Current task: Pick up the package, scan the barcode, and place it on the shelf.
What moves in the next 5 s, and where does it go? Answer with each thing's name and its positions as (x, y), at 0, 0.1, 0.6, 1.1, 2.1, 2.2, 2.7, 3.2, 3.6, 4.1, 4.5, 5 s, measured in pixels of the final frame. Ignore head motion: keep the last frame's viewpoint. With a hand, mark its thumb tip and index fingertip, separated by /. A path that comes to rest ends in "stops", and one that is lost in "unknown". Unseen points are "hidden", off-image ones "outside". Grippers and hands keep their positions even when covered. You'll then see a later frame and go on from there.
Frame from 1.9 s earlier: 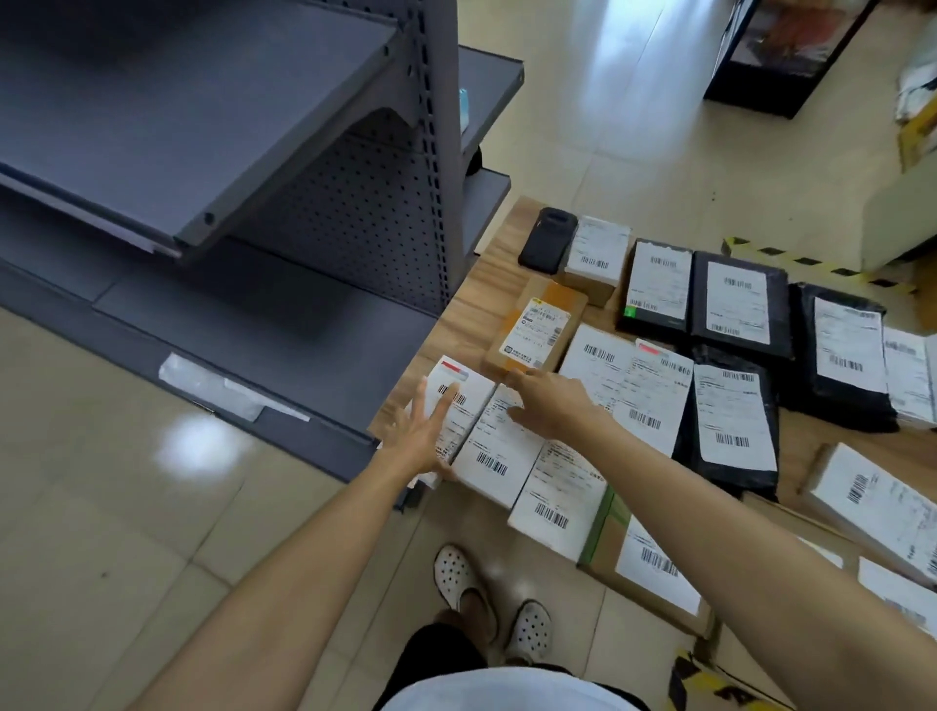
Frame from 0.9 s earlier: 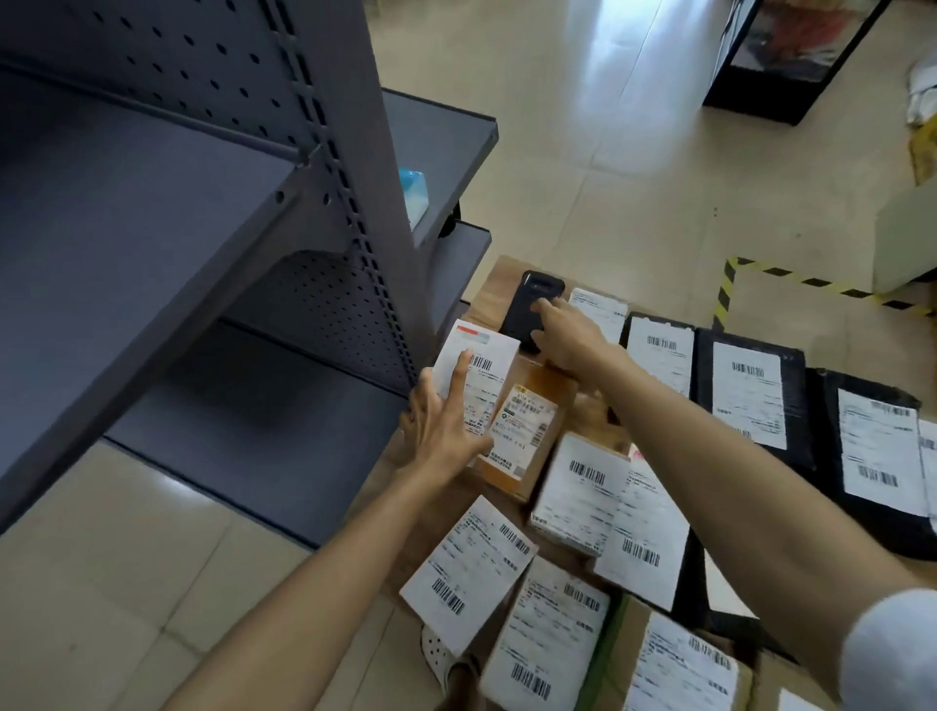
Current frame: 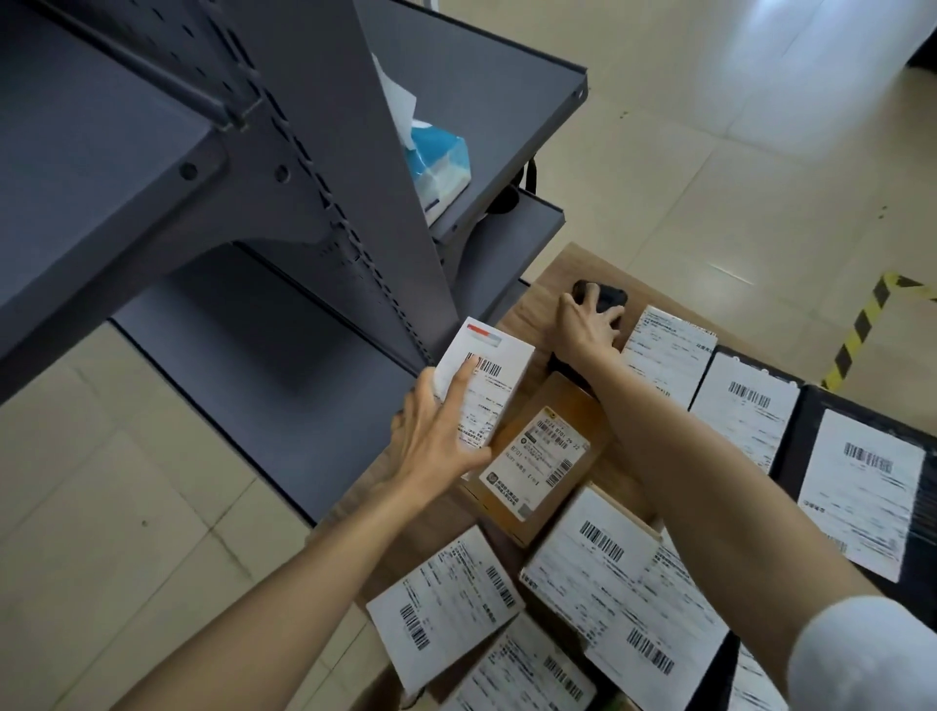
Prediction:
white box with red-marked label: (477, 388) (472, 389) (461, 400) (453, 435) (614, 600) (644, 621) (707, 666) (688, 657) (674, 672) (405, 629) (189, 672) outside
black handheld barcode scanner: (589, 330) (590, 327) (561, 321) (611, 372) (840, 671) (870, 709) outside outside outside outside outside outside
left hand: (494, 450)/(466, 353) (489, 452)/(461, 355) (477, 463)/(450, 366) (474, 504)/(451, 397) (606, 669)/(626, 544) (634, 687)/(653, 557) outside/(705, 586) (636, 702)/(673, 578) outside/(659, 594) (426, 702)/(374, 589) outside/(156, 640) outside
right hand: (570, 336)/(563, 313) (566, 334)/(572, 291) (535, 318)/(575, 272) (608, 317)/(590, 338) (787, 628)/(799, 601) (816, 682)/(848, 621) outside/(917, 707) outside outside outside/(540, 618) outside/(281, 631) outside

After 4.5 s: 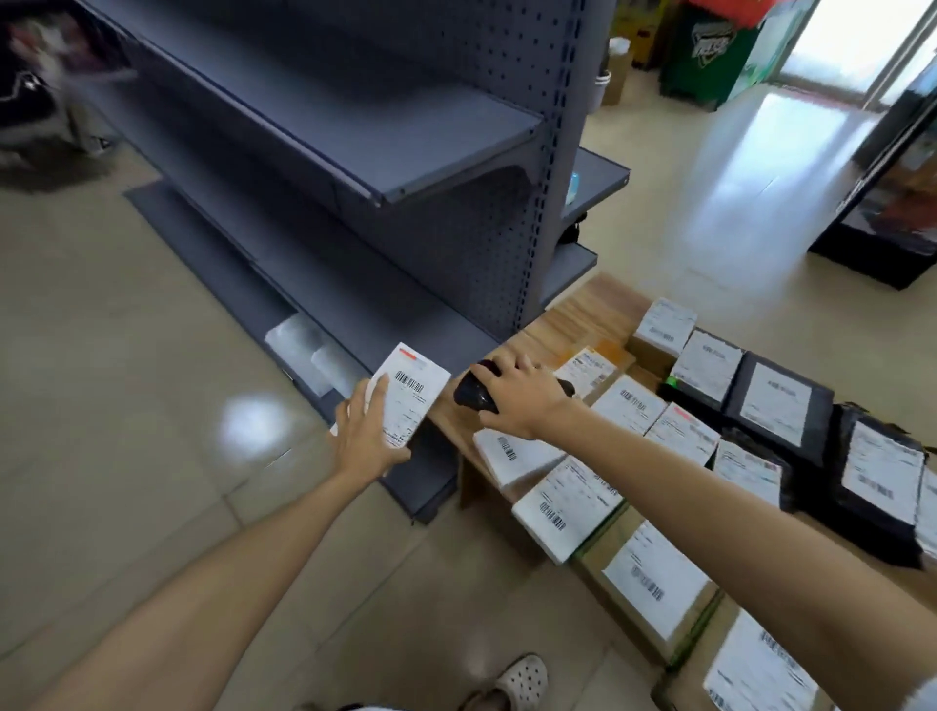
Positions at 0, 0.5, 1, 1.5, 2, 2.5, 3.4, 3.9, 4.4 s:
white box with red-marked label: (398, 399) (75, 423) outside outside outside outside outside (3, 46) (56, 37)
black handheld barcode scanner: (490, 388) (135, 378) outside outside outside outside outside (33, 45) (69, 37)
left hand: (410, 453)/(383, 376) (113, 479)/(45, 404) outside outside outside outside outside outside/(0, 39) (46, 47)/(58, 32)
right hand: (476, 412)/(476, 362) (114, 413)/(114, 359) outside outside outside outside outside (22, 45)/(42, 46) (56, 33)/(78, 42)

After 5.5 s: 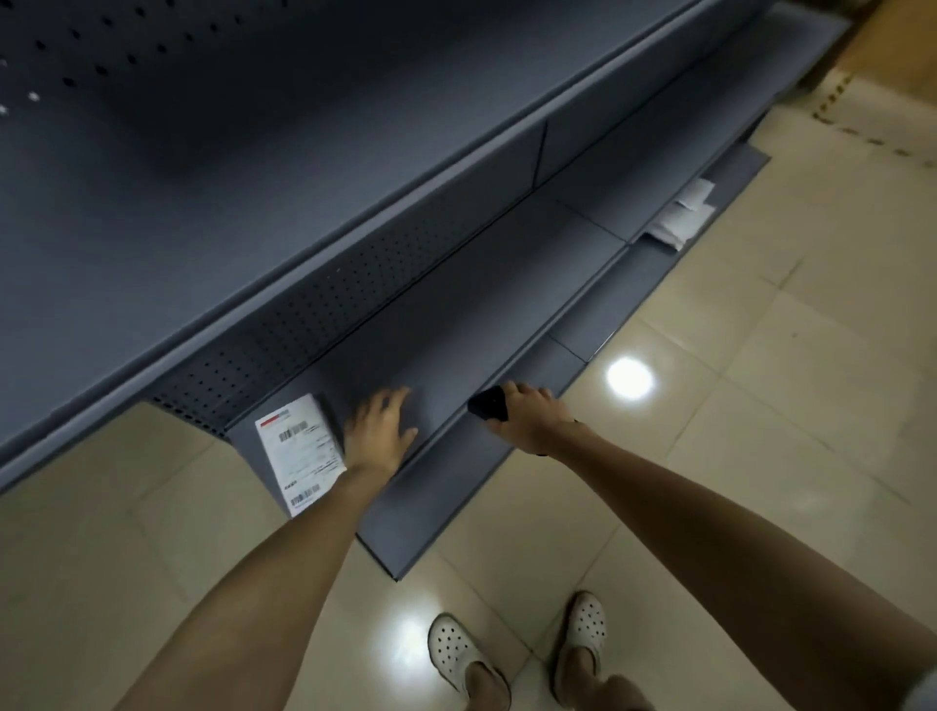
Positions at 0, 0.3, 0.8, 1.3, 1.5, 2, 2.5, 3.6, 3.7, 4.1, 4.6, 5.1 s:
black handheld barcode scanner: (501, 406) (660, 362) outside outside outside outside outside outside outside outside outside outside
left hand: (411, 430)/(401, 390) (555, 383)/(556, 341) (891, 325)/(928, 288) outside outside outside outside outside outside outside outside outside
right hand: (486, 421)/(503, 390) (646, 372)/(664, 353) outside outside outside outside outside outside outside outside outside outside

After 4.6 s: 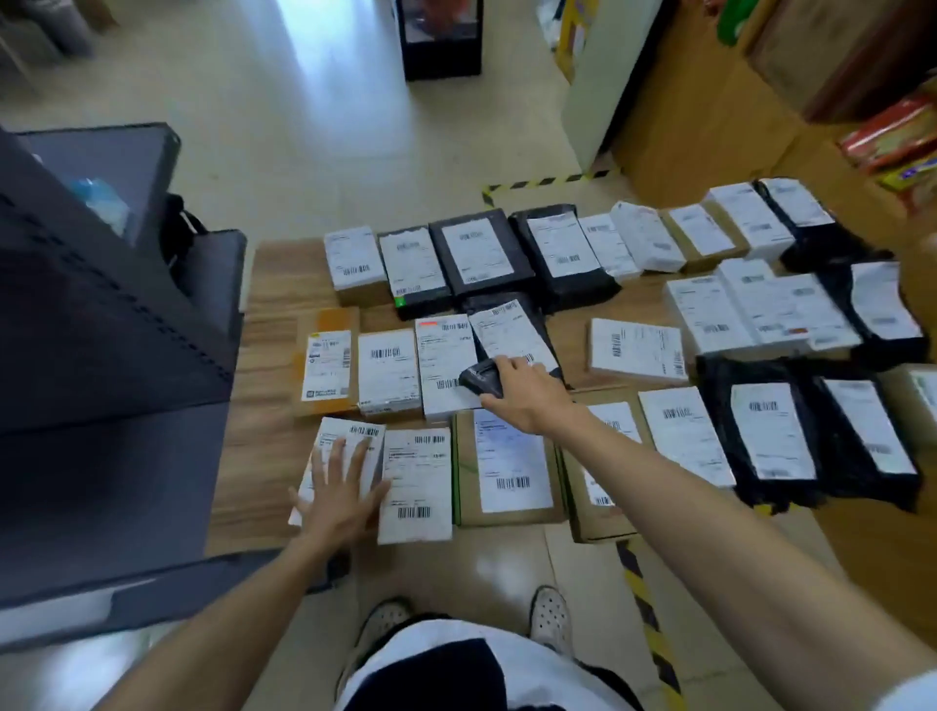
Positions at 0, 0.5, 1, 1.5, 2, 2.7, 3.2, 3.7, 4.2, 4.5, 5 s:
black handheld barcode scanner: (492, 380) (484, 403) (461, 444) (369, 462) (398, 485) (467, 513) (500, 548) outside outside outside outside
small box with white barcode label: (338, 472) (343, 489) (337, 479) (304, 429) (343, 440) (383, 457) (396, 545) outside outside outside outside
left hand: (391, 476)/(366, 441) (386, 484)/(322, 469) (379, 518)/(315, 469) (308, 493)/(246, 418) (344, 512)/(286, 436) (408, 514)/(326, 465) (444, 603)/(353, 579) outside outside outside outside
right hand: (480, 395)/(500, 367) (484, 422)/(478, 382) (459, 463)/(457, 416) (361, 483)/(368, 438) (391, 507)/(396, 471) (472, 527)/(459, 494) (511, 572)/(488, 532) outside/(374, 709) outside outside outside

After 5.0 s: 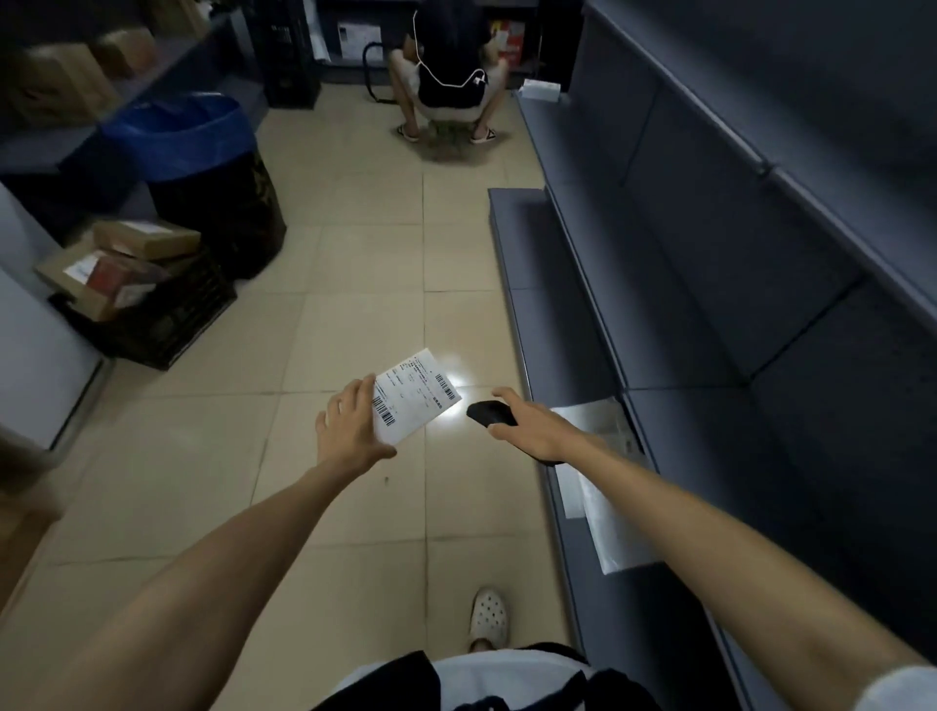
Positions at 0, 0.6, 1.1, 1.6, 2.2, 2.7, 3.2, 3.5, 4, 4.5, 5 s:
black handheld barcode scanner: (498, 416) (472, 250) (445, 175) (484, 108) (500, 83) (517, 82) (545, 77) (544, 89) (531, 94) (510, 90) (427, 102)
small box with white barcode label: (408, 396) (400, 225) (408, 146) (449, 86) (473, 56) (503, 49) (534, 46) (538, 55) (541, 72) (534, 61) hidden
left hand: (395, 457)/(371, 378) (391, 270)/(374, 220) (397, 182)/(390, 144) (439, 115)/(431, 83) (463, 80)/(462, 58) (491, 75)/(498, 60) (524, 69)/(532, 59) (533, 78)/(542, 75) (529, 98)/(543, 93) (524, 87)/(539, 85) (462, 95)/(476, 95)
right hand: (490, 426)/(492, 392) (465, 251)/(471, 240) (439, 175)/(446, 177) (480, 106)/(485, 111) (494, 80)/(502, 88) (509, 77)/(520, 85) (540, 71)/(551, 81) (541, 82)/(552, 95) (528, 88)/(536, 100) (509, 84)/(515, 96) (429, 96)/(425, 108)

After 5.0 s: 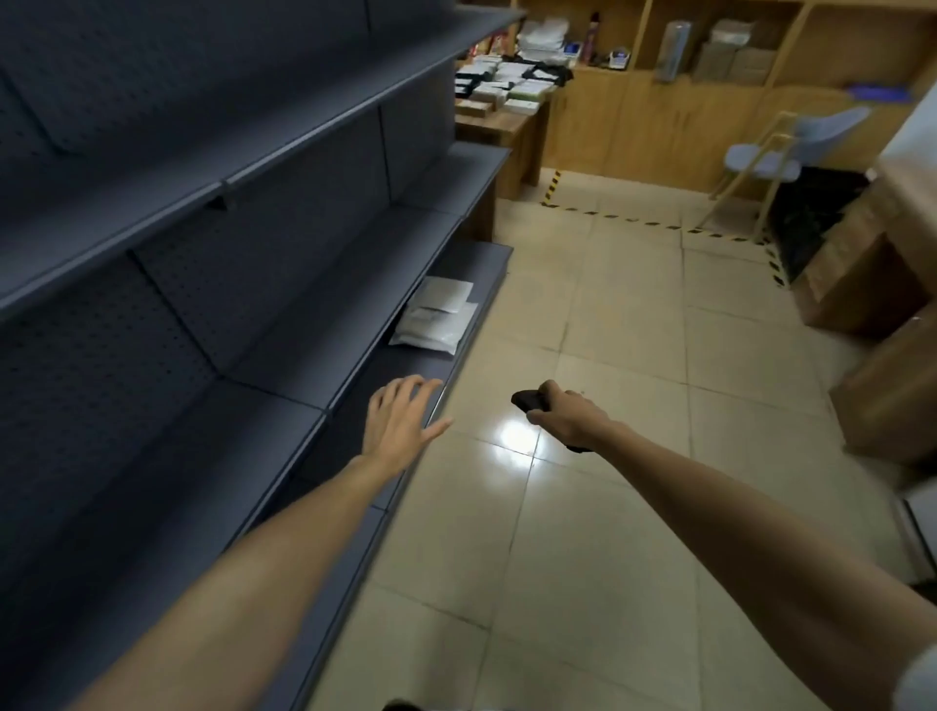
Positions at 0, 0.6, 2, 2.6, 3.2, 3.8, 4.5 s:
black handheld barcode scanner: (537, 403) (576, 296) (600, 150) (601, 116) (574, 99) (550, 83) (555, 79)
left hand: (447, 426)/(432, 392) (496, 295)/(502, 277) (563, 142)/(567, 135) (574, 109)/(576, 104) (541, 96)/(539, 91) (516, 103)/(518, 88) (531, 100)/(526, 86)
right hand: (529, 415)/(543, 399) (568, 301)/(581, 296) (597, 150)/(603, 151) (598, 115)/(602, 118) (573, 98)/(574, 100) (549, 81)/(546, 84) (558, 77)/(549, 82)

